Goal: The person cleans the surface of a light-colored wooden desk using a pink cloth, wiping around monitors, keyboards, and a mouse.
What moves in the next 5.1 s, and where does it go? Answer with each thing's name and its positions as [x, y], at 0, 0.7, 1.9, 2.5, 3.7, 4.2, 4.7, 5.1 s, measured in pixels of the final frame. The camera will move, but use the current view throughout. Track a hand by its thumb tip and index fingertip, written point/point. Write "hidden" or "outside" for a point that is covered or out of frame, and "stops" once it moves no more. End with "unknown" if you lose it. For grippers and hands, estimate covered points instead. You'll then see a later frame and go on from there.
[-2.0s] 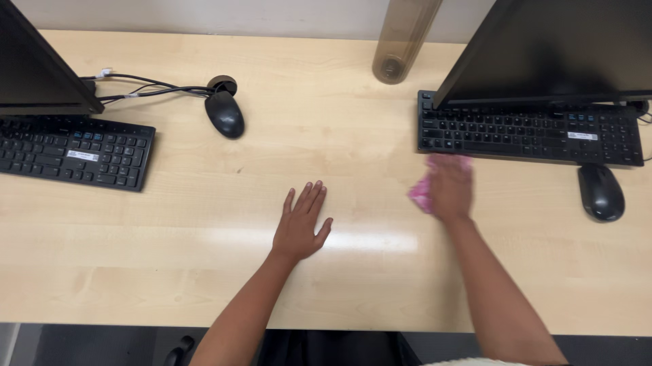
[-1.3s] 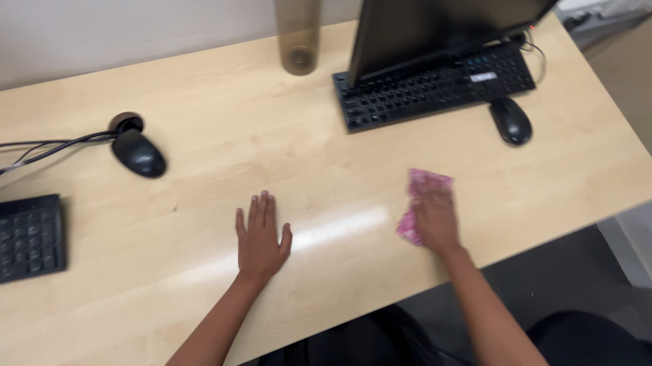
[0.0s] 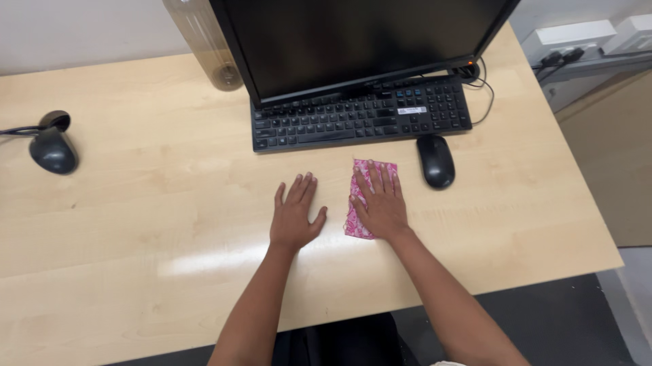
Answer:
pink patterned cloth: [371, 198] [368, 202] [495, 217] [524, 161] [506, 112] [483, 68] [519, 136] [501, 198]
left hand: [324, 210]/[313, 178] [326, 209]/[316, 178] [438, 222]/[433, 201] [520, 170]/[501, 144] [505, 177]/[484, 146] [499, 177]/[479, 146] [505, 177]/[480, 145] [483, 195]/[465, 156]
right hand: [358, 196]/[363, 167] [361, 202]/[357, 176] [483, 215]/[479, 190] [510, 164]/[505, 143] [494, 112]/[494, 87] [475, 62]/[469, 48] [510, 131]/[511, 111] [494, 193]/[490, 171]

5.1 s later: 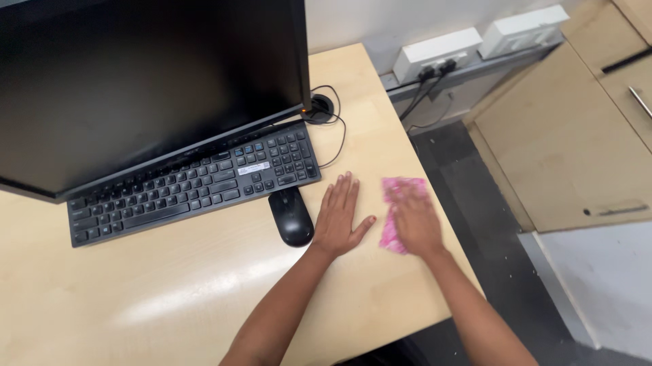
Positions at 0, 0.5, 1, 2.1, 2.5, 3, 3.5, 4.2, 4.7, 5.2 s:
pink patterned cloth: [403, 213] [402, 283] [422, 296] [429, 166] [404, 146] [374, 121] [349, 99] [368, 95] [337, 70] [282, 61]
left hand: [374, 217]/[355, 179] [349, 252]/[335, 214] [356, 256]/[332, 215] [434, 203]/[401, 171] [389, 177]/[359, 158] [376, 164]/[347, 153] [375, 159]/[345, 149] [343, 146]/[321, 146] [345, 115]/[323, 104] [334, 113]/[311, 98]
right hand: [396, 209]/[391, 187] [392, 278]/[394, 258] [409, 292]/[414, 263] [414, 165]/[402, 143] [395, 151]/[377, 134] [365, 127]/[345, 118] [337, 103]/[321, 88] [360, 103]/[340, 91] [327, 74]/[309, 61] [271, 66]/[249, 63]

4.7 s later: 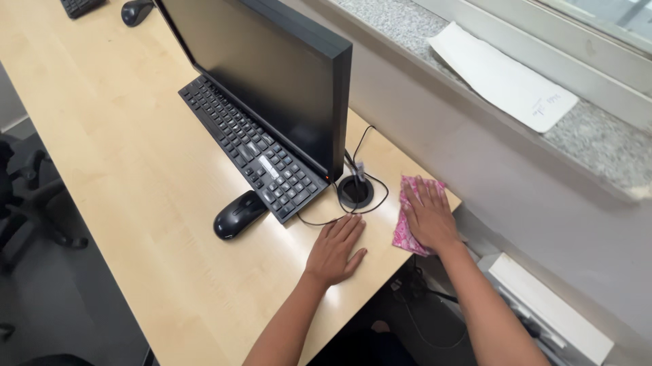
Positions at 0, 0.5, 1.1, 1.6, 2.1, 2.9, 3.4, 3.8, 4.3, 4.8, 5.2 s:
pink patterned cloth: [419, 213] [387, 159] [396, 190] [354, 238] [328, 262] [290, 306] [341, 332] [361, 292] [373, 290] outside outside
left hand: [364, 250]/[361, 221] [359, 238]/[359, 206] [339, 215]/[340, 189] [290, 246]/[288, 219] [289, 269]/[283, 233] [250, 250]/[265, 235] [276, 263]/[271, 233] [285, 270]/[277, 235] [287, 275]/[280, 239] [328, 327]/[323, 281] outside
right hand: [406, 206]/[407, 182] [373, 153]/[364, 135] [394, 182]/[405, 165] [347, 233]/[343, 209] [317, 258]/[316, 242] [277, 306]/[270, 278] [327, 334]/[324, 313] [352, 281]/[358, 256] [369, 280]/[386, 262] outside outside

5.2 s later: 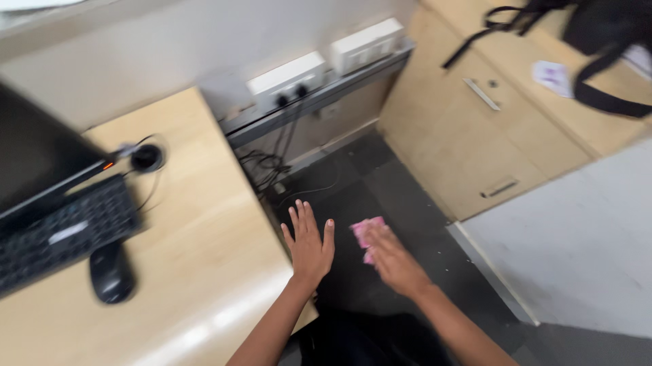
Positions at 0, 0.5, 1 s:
pink patterned cloth: [370, 239] [637, 317] outside
left hand: [331, 222]/[304, 204] [562, 307]/[555, 256] outside
right hand: [373, 251]/[364, 231] [627, 322]/[651, 293] outside

